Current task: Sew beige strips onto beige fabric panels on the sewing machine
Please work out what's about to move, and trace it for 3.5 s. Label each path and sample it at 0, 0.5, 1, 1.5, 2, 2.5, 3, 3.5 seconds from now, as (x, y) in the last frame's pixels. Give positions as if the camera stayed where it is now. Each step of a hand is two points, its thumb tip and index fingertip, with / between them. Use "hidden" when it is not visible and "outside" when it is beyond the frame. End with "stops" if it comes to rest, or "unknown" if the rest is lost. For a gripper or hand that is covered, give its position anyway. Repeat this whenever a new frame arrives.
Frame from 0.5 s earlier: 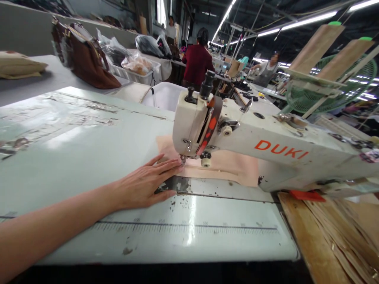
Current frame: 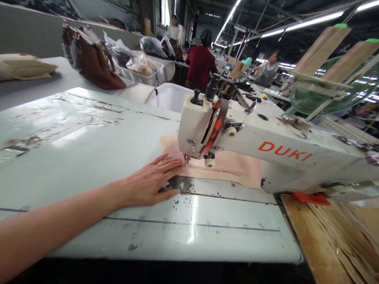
beige fabric panel with zipper: (219, 168) (217, 169) (221, 166) (223, 166) (223, 169) (221, 165) (209, 221) (208, 257)
left hand: (177, 191)/(188, 168) (176, 191)/(188, 173) (174, 189)/(190, 170) (174, 188)/(190, 168) (174, 193)/(192, 170) (177, 183)/(188, 170) (145, 249)/(178, 232) (152, 259)/(190, 259)

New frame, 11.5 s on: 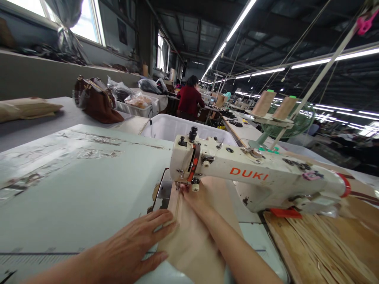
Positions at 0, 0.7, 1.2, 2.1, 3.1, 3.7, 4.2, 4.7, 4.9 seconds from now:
beige fabric panel with zipper: (195, 229) (202, 204) (204, 196) (196, 207) (204, 226) (205, 233) (203, 235) (160, 258) (140, 278)
left hand: (159, 255)/(176, 228) (164, 233)/(181, 208) (167, 220)/(183, 198) (171, 221)/(183, 196) (167, 209)/(178, 194) (168, 209)/(178, 193) (169, 216)/(177, 195) (133, 266)/(149, 227) (167, 252)/(174, 213)
right hand: (185, 186)/(185, 185) (187, 207)/(177, 197) (188, 201)/(177, 195) (190, 187)/(186, 189) (182, 205)/(179, 190) (181, 202)/(180, 189) (182, 204)/(191, 189) (209, 228)/(212, 219) (195, 240)/(199, 245)

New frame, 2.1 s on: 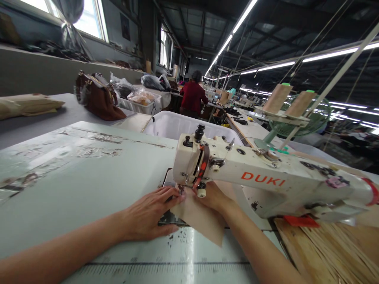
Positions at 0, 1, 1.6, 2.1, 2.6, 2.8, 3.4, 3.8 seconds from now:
beige fabric panel with zipper: (201, 211) (210, 234) (211, 241) (209, 243) (162, 271) outside outside hidden
left hand: (175, 228)/(187, 199) (169, 214)/(181, 198) (170, 213)/(182, 196) (171, 221)/(180, 198) (133, 278)/(149, 235) (170, 266)/(177, 221) outside unknown
right hand: (194, 189)/(190, 191) (185, 209)/(183, 193) (185, 206)/(183, 191) (186, 209)/(195, 192) (216, 236)/(218, 226) (202, 253)/(205, 258) outside outside

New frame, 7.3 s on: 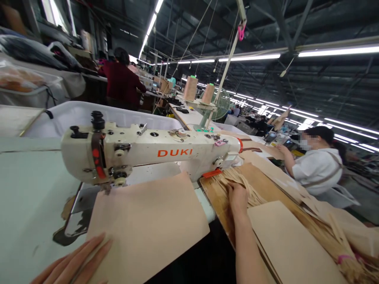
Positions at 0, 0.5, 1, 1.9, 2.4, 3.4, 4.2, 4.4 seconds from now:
plain beige fabric panel: hidden hidden (122, 240) (122, 240) (122, 240) (122, 240) (137, 233) (131, 239)
beige zipper strip: hidden hidden (148, 215) (117, 268) (92, 273) outside (88, 259) (79, 252)
beige zipper strip: hidden hidden (156, 237) (126, 241) (240, 182) hidden hidden hidden
right hand: (229, 186)/(226, 186) (228, 187)/(226, 188) (152, 212)/(158, 220) (120, 241)/(131, 249) (237, 181)/(240, 185) (101, 214)/(102, 229) (100, 243)/(74, 257) (98, 228)/(83, 237)

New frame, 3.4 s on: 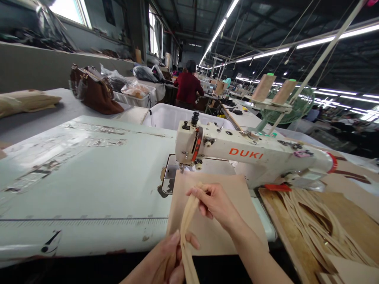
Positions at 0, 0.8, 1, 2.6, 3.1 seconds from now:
beige zipper strip: (185, 233) (177, 212) (174, 205) (173, 212) hidden
left hand: (181, 227)/(197, 248) (174, 239)/(177, 232) unknown
right hand: (191, 185)/(186, 196) (182, 205)/(171, 207) (183, 194)/(176, 196) (185, 198)/(178, 186) unknown

